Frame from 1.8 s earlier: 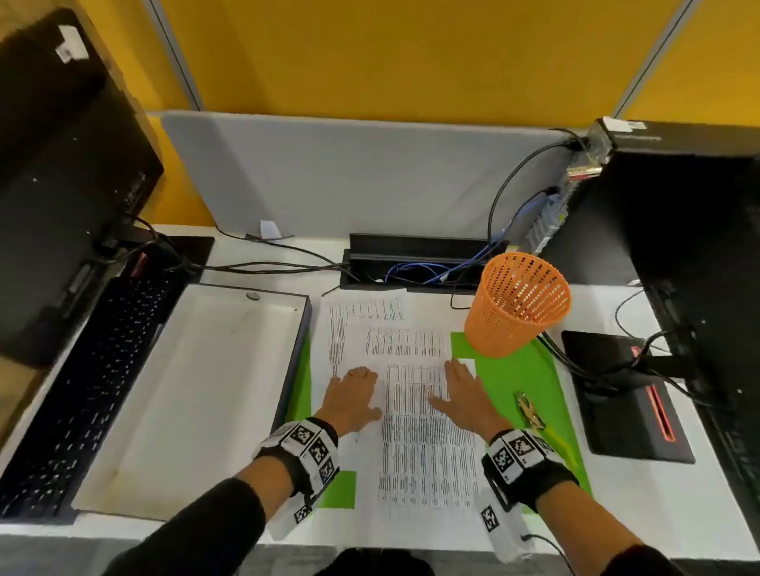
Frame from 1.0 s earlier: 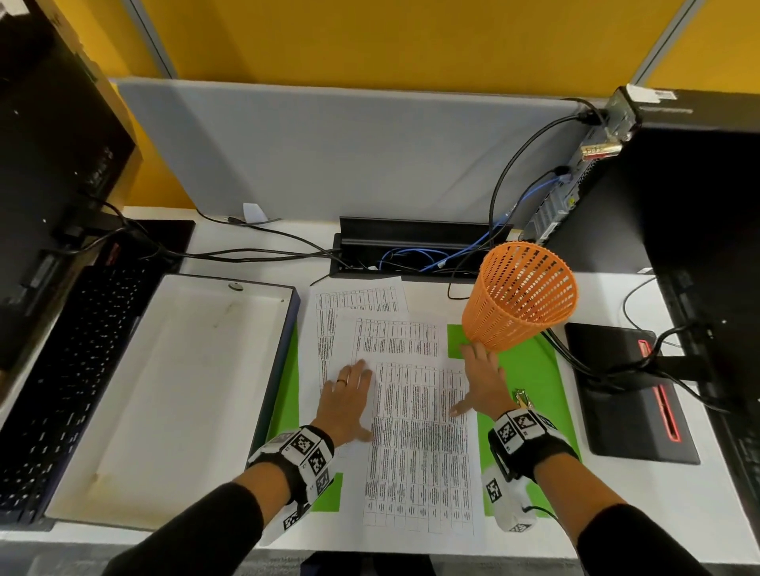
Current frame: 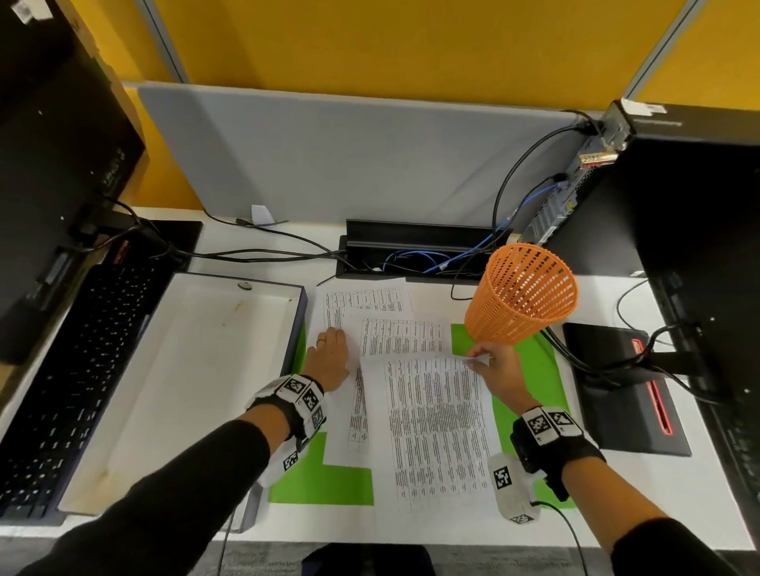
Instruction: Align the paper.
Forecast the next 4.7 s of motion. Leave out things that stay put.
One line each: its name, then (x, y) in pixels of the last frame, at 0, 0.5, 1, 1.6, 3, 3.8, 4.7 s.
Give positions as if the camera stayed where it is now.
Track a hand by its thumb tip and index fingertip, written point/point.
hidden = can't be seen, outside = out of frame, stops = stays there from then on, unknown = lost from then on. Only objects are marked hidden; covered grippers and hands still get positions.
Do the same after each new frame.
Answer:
stack of printed paper sheets: (432, 430) (423, 427) (418, 432) (396, 398) (390, 290) (381, 285) (251, 276)
single printed paper sheet: (360, 311) (360, 311) (360, 311) (360, 311) (360, 311) (360, 311) (360, 352)
left hand: (346, 368)/(337, 328) (358, 345)/(348, 303) (358, 345)/(354, 297) (364, 309)/(356, 315) (337, 289)/(339, 279) (329, 284)/(332, 266) (199, 285)/(197, 265)
right hand: (466, 364)/(465, 360) (460, 371)/(465, 365) (455, 373)/(461, 367) (455, 351)/(461, 342) (432, 298)/(434, 275) (432, 302)/(426, 290) (384, 366)/(427, 332)

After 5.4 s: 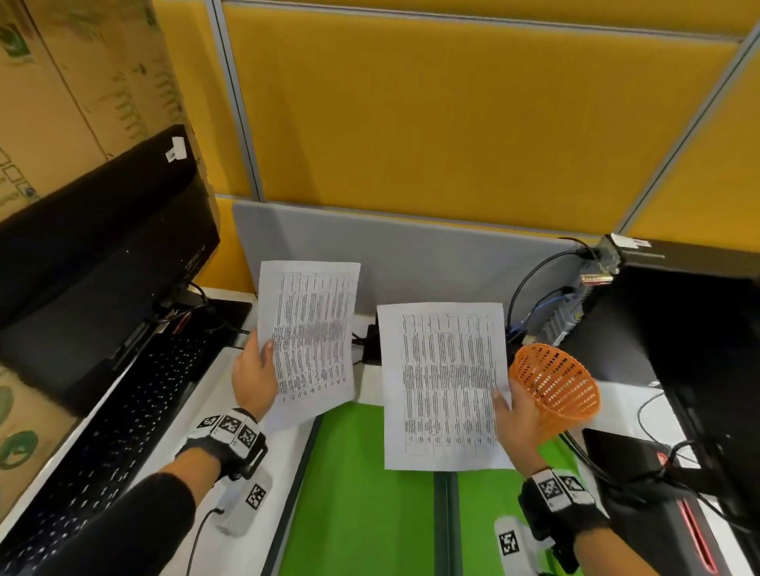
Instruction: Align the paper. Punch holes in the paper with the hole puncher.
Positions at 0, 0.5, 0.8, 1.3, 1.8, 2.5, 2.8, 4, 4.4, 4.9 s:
stack of printed paper sheets: (308, 338) (407, 358) (404, 362) (396, 374) (390, 369) (399, 364) (398, 373) (412, 375) (409, 380) (397, 370)
single printed paper sheet: (445, 385) (418, 357) hidden hidden hidden hidden hidden hidden hidden hidden
left hand: (269, 342)/(268, 332) (347, 350)/(349, 333) (359, 354)/(366, 347) (353, 362)/(369, 363) (354, 363)/(360, 375) (352, 368)/(351, 345) (348, 379)/(351, 362) (368, 374)/(366, 351) (366, 379)/(364, 357) (353, 374)/(349, 352)
right hand: (492, 391)/(496, 375) (467, 369)/(463, 377) (441, 374)/(440, 364) (422, 379)/(420, 366) (420, 375)/(416, 367) (429, 387)/(440, 365) (433, 401)/(435, 384) (479, 439)/(478, 429) (555, 553)/(593, 553) (527, 540)/(544, 546)

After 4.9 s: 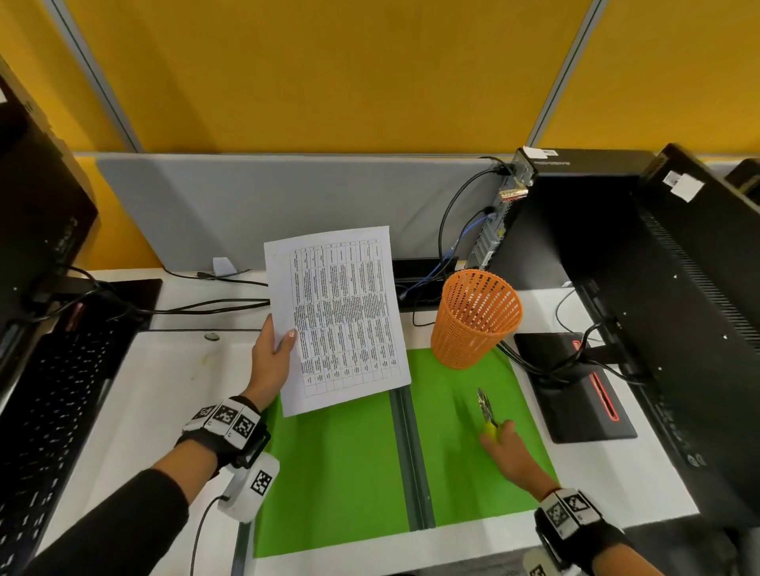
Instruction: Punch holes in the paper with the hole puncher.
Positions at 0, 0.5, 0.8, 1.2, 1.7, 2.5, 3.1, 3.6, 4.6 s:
stack of printed paper sheets: (338, 317) (324, 290) (319, 291) (336, 290) (331, 290) (322, 284) (324, 284) (334, 295) (351, 343)
green-handled hole puncher: (488, 418) (413, 434) (385, 472) (355, 482) (341, 478) (335, 479) (316, 468) (312, 472) (329, 464)
left hand: (293, 330)/(285, 308) (278, 314)/(266, 291) (276, 322)/(261, 300) (289, 322)/(275, 299) (286, 323)/(272, 300) (276, 316)/(260, 293) (279, 317)/(265, 294) (283, 325)/(273, 303) (310, 366)/(300, 343)
right hand: (479, 437)/(492, 438) (415, 408)/(396, 421) (381, 438)/(360, 445) (354, 448)/(340, 459) (345, 446)/(333, 455) (329, 458)/(332, 457) (322, 459)/(317, 452) (319, 454)/(319, 457) (334, 476)/(339, 489)

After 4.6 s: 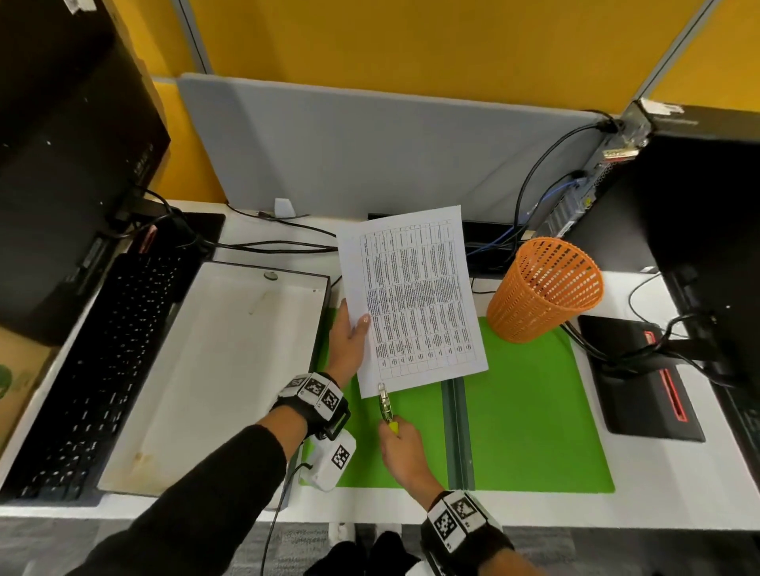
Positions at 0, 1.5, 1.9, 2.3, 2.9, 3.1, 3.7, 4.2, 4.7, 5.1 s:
stack of printed paper sheets: (412, 298) (413, 302) (412, 296) (412, 298) (410, 289) (420, 290) (409, 290) (415, 287) (399, 312) (388, 297)
green-handled hole puncher: (388, 412) (386, 418) (389, 413) (386, 420) (389, 413) (389, 413) (397, 414) (395, 412) (404, 404) (399, 415)
left hand: (368, 315)/(361, 291) (382, 333)/(361, 288) (381, 330)/(359, 286) (383, 332)/(356, 281) (386, 364)/(394, 301) (392, 381)/(397, 298) (384, 377)/(387, 297) (388, 370)/(401, 293) (392, 374)/(396, 291) (386, 355)/(382, 272)
right hand: (380, 425)/(384, 438) (376, 422)/(386, 381) (381, 417)/(384, 381) (380, 413)/(381, 380) (384, 408)/(388, 376) (384, 407)/(388, 374) (389, 413)/(389, 375) (394, 401)/(393, 371) (400, 416)/(406, 390) (394, 435)/(389, 429)

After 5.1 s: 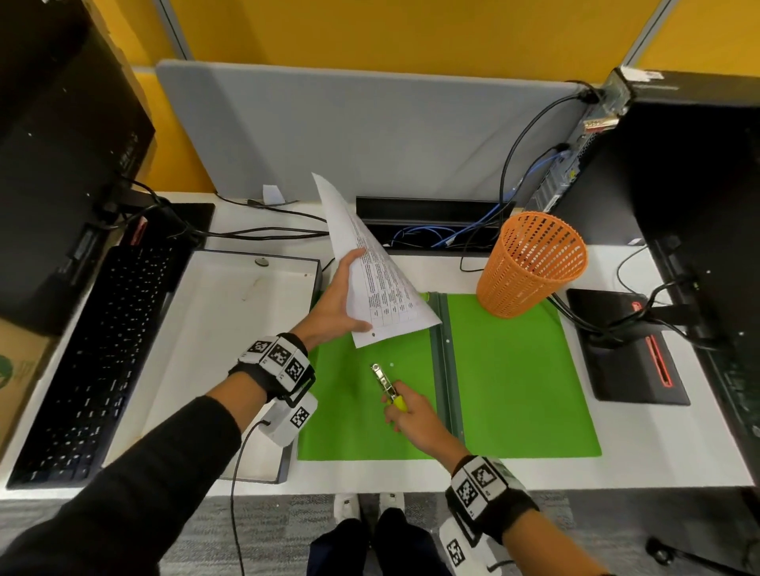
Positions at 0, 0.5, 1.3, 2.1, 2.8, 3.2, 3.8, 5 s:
stack of printed paper sheets: (374, 276) (372, 271) (366, 315) (392, 258) (391, 250) (389, 252) (386, 256) (383, 260)
green-handled hole puncher: (391, 391) (453, 342) (455, 350) (489, 353) (392, 379) (394, 381) (393, 375) (405, 369)
left hand: (375, 332)/(367, 252) (362, 281)/(366, 259) (335, 318)/(335, 283) (341, 290)/(362, 252) (354, 283)/(361, 241) (352, 285)/(358, 245) (349, 287)/(354, 245) (344, 290)/(349, 246)
right hand: (387, 410)/(382, 403) (454, 322)/(441, 327) (430, 362)/(445, 351) (467, 365)/(465, 361) (380, 408)/(383, 401) (380, 407)/(382, 397) (383, 403)/(384, 390) (397, 380)/(398, 386)

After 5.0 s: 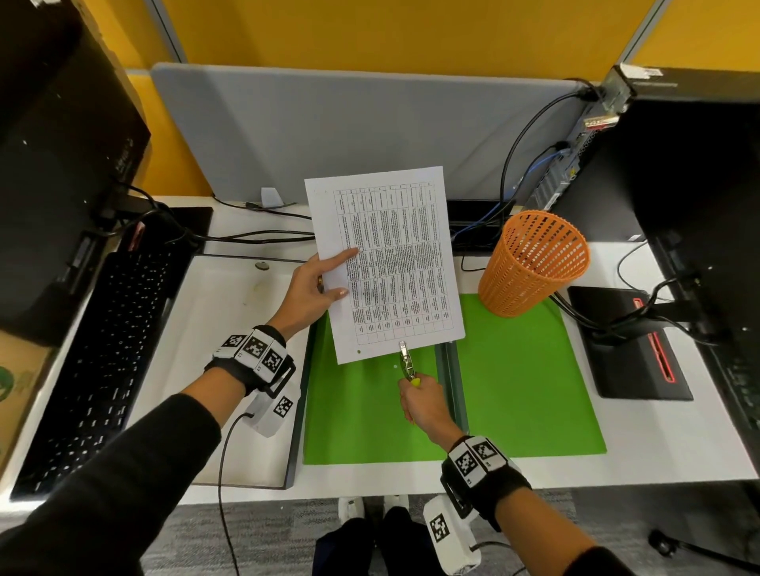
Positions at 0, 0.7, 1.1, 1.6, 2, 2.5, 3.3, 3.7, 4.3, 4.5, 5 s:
stack of printed paper sheets: (386, 262) (384, 272) (385, 270) (386, 269) (375, 267) (372, 269) (362, 266) stops
green-handled hole puncher: (410, 371) (407, 375) (406, 378) (404, 377) (399, 381) (420, 373) stops
left hand: (347, 293)/(351, 249) (347, 302)/(352, 261) (347, 299)/(353, 258) (344, 298)/(351, 256) (338, 297)/(342, 253) (333, 298)/(341, 254) (324, 296)/(330, 252) stops
right hand: (402, 382)/(403, 388) (401, 391)/(404, 398) (398, 390)/(396, 389) (393, 375)/(398, 349) (388, 379)/(392, 352) (411, 370)/(410, 372) (420, 371)/(418, 388) (417, 378)/(417, 392) (419, 378)/(419, 379) (420, 376)/(428, 344) (417, 374)/(423, 335)

